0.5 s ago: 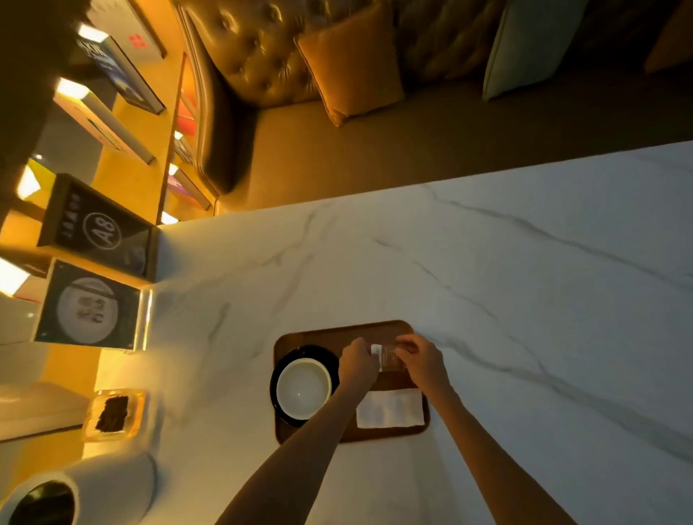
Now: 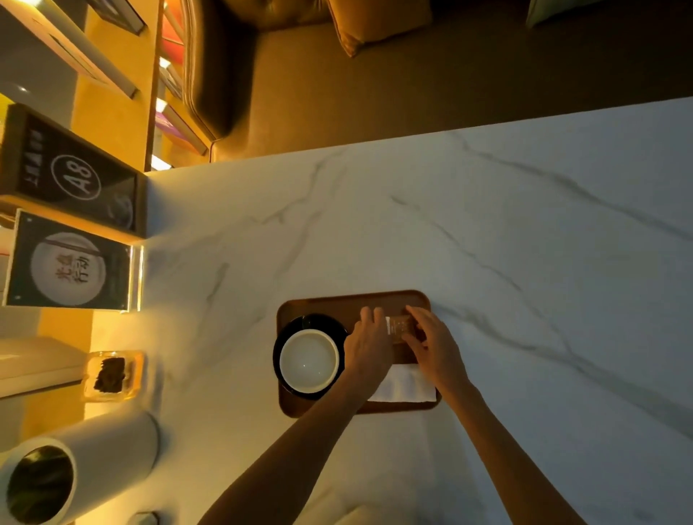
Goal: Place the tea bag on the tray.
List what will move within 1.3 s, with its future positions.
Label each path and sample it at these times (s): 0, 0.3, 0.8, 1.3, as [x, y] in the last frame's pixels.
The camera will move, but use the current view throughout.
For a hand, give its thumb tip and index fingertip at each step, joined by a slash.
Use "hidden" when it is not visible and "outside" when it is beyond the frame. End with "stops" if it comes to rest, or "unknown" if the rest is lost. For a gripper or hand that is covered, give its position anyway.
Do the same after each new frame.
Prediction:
left hand: [387, 338]/[380, 321] [379, 349]/[388, 315] [388, 391]/[386, 357] [378, 416]/[385, 371]
right hand: [404, 332]/[409, 306] [405, 339]/[408, 310] [419, 372]/[435, 347] [421, 377]/[437, 350]

